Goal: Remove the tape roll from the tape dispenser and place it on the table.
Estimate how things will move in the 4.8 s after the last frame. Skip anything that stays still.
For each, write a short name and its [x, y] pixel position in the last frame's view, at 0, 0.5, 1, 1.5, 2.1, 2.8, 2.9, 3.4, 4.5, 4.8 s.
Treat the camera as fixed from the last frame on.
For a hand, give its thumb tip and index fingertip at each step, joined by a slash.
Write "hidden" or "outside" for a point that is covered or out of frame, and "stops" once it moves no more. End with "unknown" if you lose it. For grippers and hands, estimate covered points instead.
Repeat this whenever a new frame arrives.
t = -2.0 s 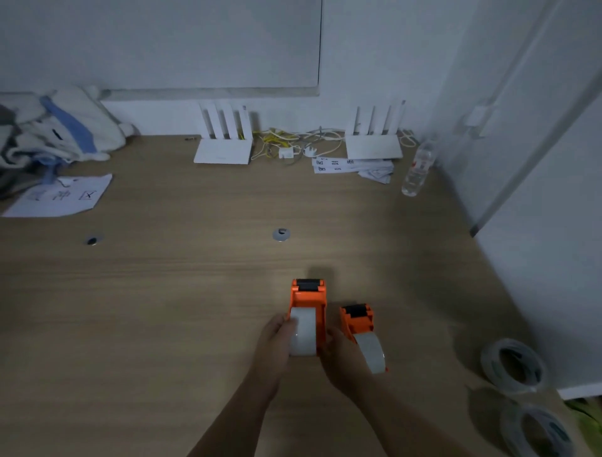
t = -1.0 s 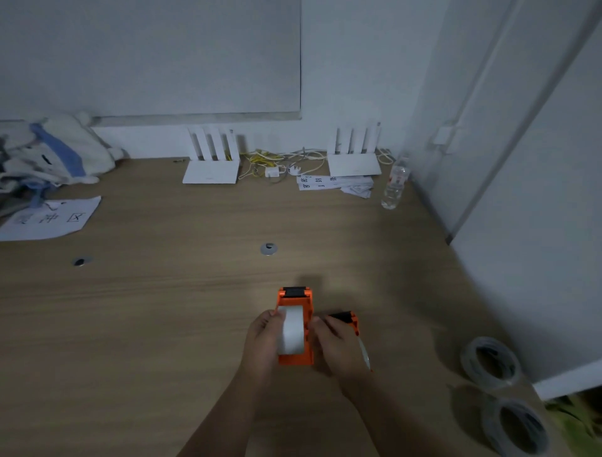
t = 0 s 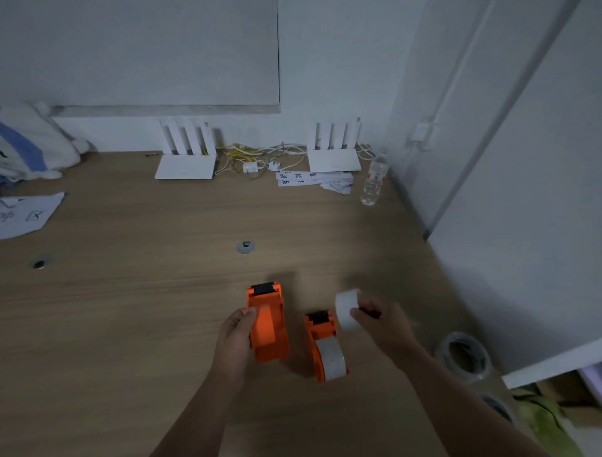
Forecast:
orange tape dispenser: [267, 321] [270, 322] [267, 325] [265, 323] [263, 328] [265, 349] [265, 353] [263, 359] [265, 350] [265, 350]
thin used tape roll: [349, 310] [385, 306] [386, 310] stops
left hand: [255, 309]/[260, 319] [255, 312]/[263, 317] [252, 318]/[259, 323] [251, 313]/[257, 321] [250, 321]/[257, 330] [255, 357]/[258, 364] [256, 362]/[260, 366] [255, 369]/[255, 366] [319, 361]/[322, 358] [326, 357]/[331, 358]
right hand: [353, 313]/[357, 317] [376, 314]/[378, 316] [384, 315]/[383, 314] [335, 314]/[330, 316] [287, 360]/[279, 367] [280, 375]/[278, 380] [281, 378]/[278, 383] [287, 384]/[281, 390] [354, 348]/[350, 343] [347, 354]/[339, 347]

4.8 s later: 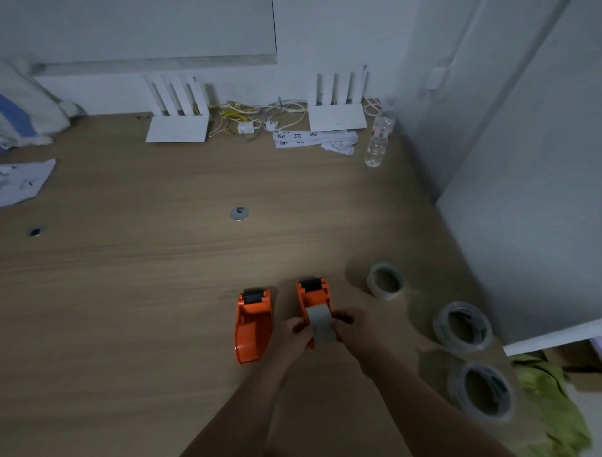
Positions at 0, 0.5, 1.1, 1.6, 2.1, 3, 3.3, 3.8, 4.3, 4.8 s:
orange tape dispenser: [317, 312] [305, 316] [290, 303] [287, 304] [295, 310] [312, 305] [312, 306] [310, 306] [305, 311] [310, 314]
thin used tape roll: [321, 322] [308, 326] [292, 302] [295, 301] [326, 303] [428, 272] stops
left hand: [313, 326]/[319, 327] [301, 325]/[305, 318] [274, 299]/[282, 303] [282, 297]/[290, 292] [293, 300]/[297, 295] [307, 305]/[316, 303] [307, 301]/[315, 305] [305, 299]/[313, 301] [301, 314]/[301, 321] [302, 330]/[305, 323]
right hand: [336, 323]/[329, 316] [325, 320]/[315, 318] [312, 333]/[306, 332] [318, 293]/[302, 303] [332, 297]/[327, 298] [429, 278]/[422, 276] [429, 287]/[426, 286] [349, 311]/[349, 319] [321, 343]/[322, 346] [323, 344]/[319, 344]

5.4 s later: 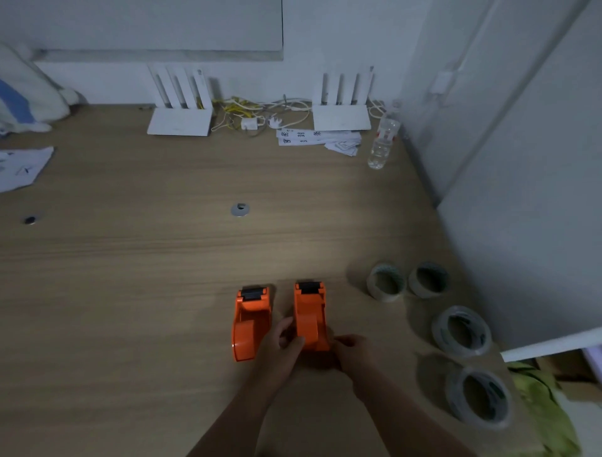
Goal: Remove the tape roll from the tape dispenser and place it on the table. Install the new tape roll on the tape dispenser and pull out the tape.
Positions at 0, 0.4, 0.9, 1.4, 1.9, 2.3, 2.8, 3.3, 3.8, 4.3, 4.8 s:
full clear tape roll: [461, 332] [461, 332] [461, 332] [461, 332] [474, 329] [469, 330] [458, 316] [389, 315] [300, 308] [268, 315] [258, 314]
left hand: [304, 336]/[296, 315] [294, 328]/[296, 309] [315, 321]/[321, 307] [389, 327]/[394, 320] [398, 326]/[399, 319] [388, 332]/[395, 324] [368, 324]/[378, 319] [297, 322]/[308, 316] [230, 330]/[232, 329] [237, 333]/[243, 330] [236, 320]/[247, 321]
right hand: [331, 344]/[328, 346] [347, 329]/[346, 321] [366, 340]/[368, 326] [458, 340]/[452, 331] [453, 339]/[457, 328] [454, 341]/[452, 337] [457, 325]/[454, 325] [388, 320]/[386, 328] [301, 315]/[295, 311] [273, 322]/[264, 312] [258, 311]/[260, 318]

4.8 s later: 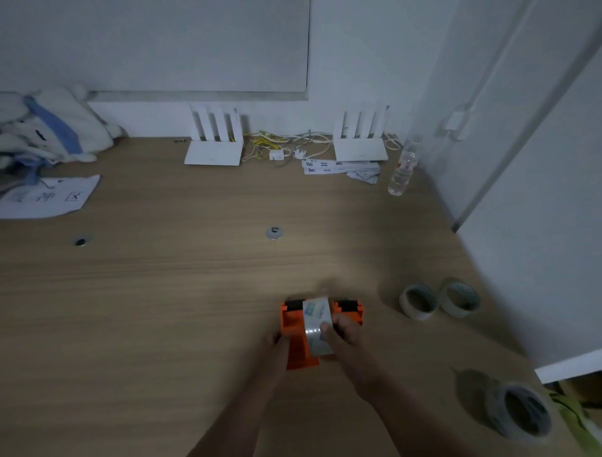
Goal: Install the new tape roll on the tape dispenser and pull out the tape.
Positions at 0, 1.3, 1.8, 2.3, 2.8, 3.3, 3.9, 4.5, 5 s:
orange tape dispenser: [296, 334] [303, 306] [304, 301] [312, 309] [314, 314] [320, 307] [314, 296] [308, 288] [309, 280]
full clear tape roll: [318, 326] [309, 314] [307, 313] [311, 322] [311, 319] [314, 315] [308, 307] [304, 305] [299, 297]
left hand: [292, 333]/[302, 335] [290, 306]/[300, 308] [311, 312]/[309, 305] [312, 318]/[313, 311] [326, 344]/[313, 315] [331, 343]/[317, 313] [329, 333]/[315, 305] [324, 325]/[312, 309] [319, 306]/[308, 300]
right hand: [321, 323]/[318, 331] [318, 324]/[308, 318] [321, 316]/[306, 311] [308, 289]/[311, 294] [315, 278]/[311, 280] [319, 250]/[318, 253] [325, 226]/[324, 236] [325, 204]/[325, 213] [328, 195]/[328, 209]

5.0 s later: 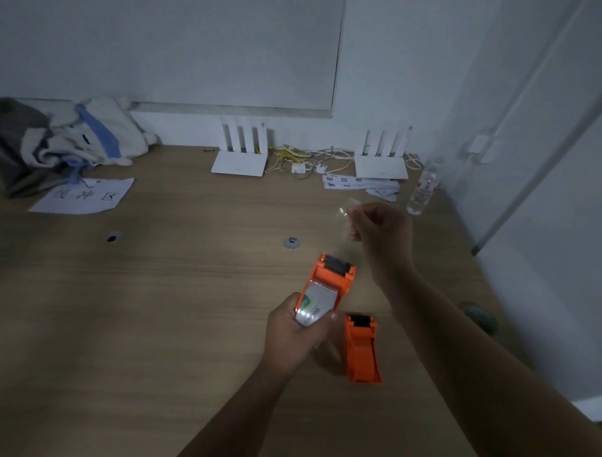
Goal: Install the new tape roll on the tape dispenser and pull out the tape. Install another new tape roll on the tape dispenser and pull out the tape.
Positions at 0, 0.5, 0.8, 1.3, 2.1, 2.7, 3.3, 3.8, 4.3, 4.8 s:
orange tape dispenser: [325, 289] [331, 282] [330, 282] [327, 285] [322, 306] [307, 331] [304, 340] [295, 340] stops
full clear tape roll: [316, 304] [324, 307] [324, 309] [320, 313] [307, 329] [298, 348] [296, 356] [286, 357] stops
left hand: [335, 315]/[324, 308] [340, 318]/[332, 314] [340, 321]/[331, 318] [334, 318]/[328, 316] [300, 318]/[297, 313] [296, 342]/[290, 333] [287, 359]/[280, 351] [325, 336]/[326, 321] [456, 373]/[458, 353] [524, 413]/[529, 401]
right hand: [349, 209]/[348, 222] [345, 217]/[345, 224] [336, 230]/[341, 235] [364, 249]/[342, 262] [319, 331]/[317, 324] [310, 348]/[324, 341] [307, 357]/[320, 347] [332, 332]/[337, 316] [472, 373]/[479, 356] [538, 435]/[544, 434]

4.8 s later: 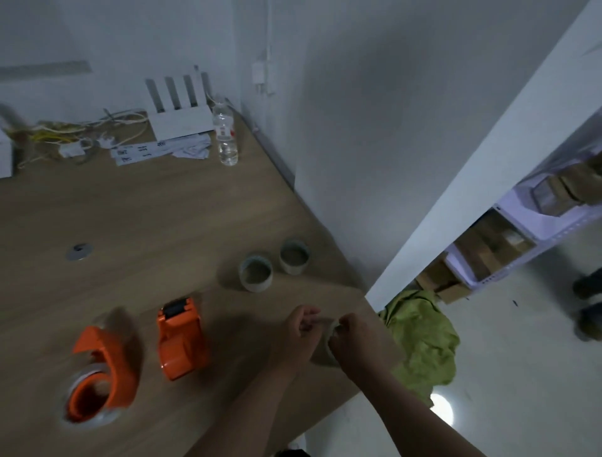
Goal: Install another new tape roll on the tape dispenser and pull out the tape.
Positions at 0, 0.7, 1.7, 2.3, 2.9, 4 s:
orange tape dispenser: [182, 337] [182, 337] [182, 337] [183, 337] [148, 327] [125, 323]
full clear tape roll: [340, 337] [351, 336] [250, 305] [204, 313] [157, 327] [114, 348]
left hand: [321, 326]/[322, 313] [294, 337]/[298, 331] [147, 343]/[150, 337] [166, 346]/[173, 349] [119, 331]/[125, 342] [89, 343]/[115, 344]
right hand: [335, 337]/[339, 334] [331, 346]/[334, 340] [244, 311]/[240, 309] [203, 320]/[195, 317] [160, 323]/[151, 316] [120, 346]/[94, 344]

